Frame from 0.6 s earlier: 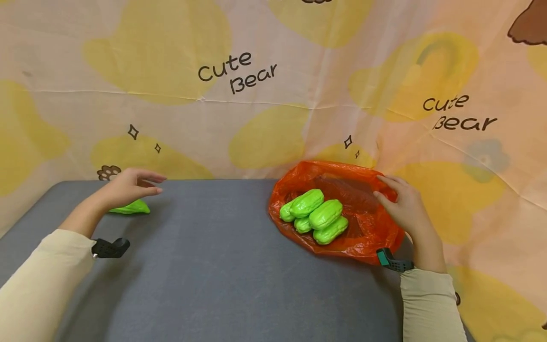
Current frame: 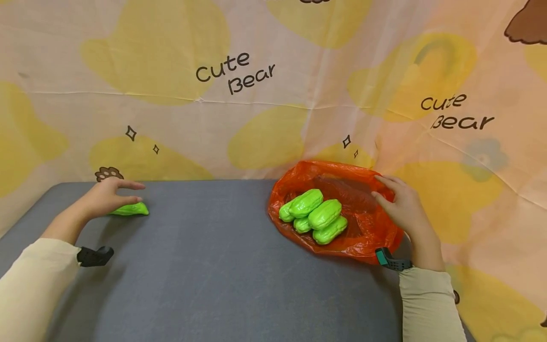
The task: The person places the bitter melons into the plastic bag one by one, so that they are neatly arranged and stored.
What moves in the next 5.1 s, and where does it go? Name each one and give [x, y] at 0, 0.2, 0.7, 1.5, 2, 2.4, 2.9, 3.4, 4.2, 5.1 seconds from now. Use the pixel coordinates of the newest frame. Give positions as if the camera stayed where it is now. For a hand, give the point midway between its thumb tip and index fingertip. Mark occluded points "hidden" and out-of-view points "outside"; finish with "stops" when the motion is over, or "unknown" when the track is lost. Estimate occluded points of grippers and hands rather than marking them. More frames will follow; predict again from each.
green bitter melon: [127, 209] [127, 209] [128, 207] [140, 210] [141, 212] [137, 215] [150, 220] [168, 219] [186, 217] [218, 195]
left hand: [140, 194] [137, 197] [132, 204] [146, 205] [145, 204] [140, 205] [156, 206] [173, 204] [192, 207] [222, 187]

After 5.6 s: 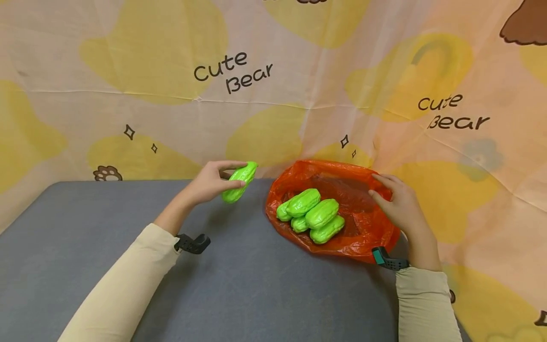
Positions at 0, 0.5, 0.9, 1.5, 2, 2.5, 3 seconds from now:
green bitter melon: [239, 181] [264, 179] [284, 179] [307, 186] [315, 192] [315, 197] [316, 198]
left hand: [243, 175] [268, 172] [289, 173] [313, 181] [320, 187] [321, 191] [322, 193]

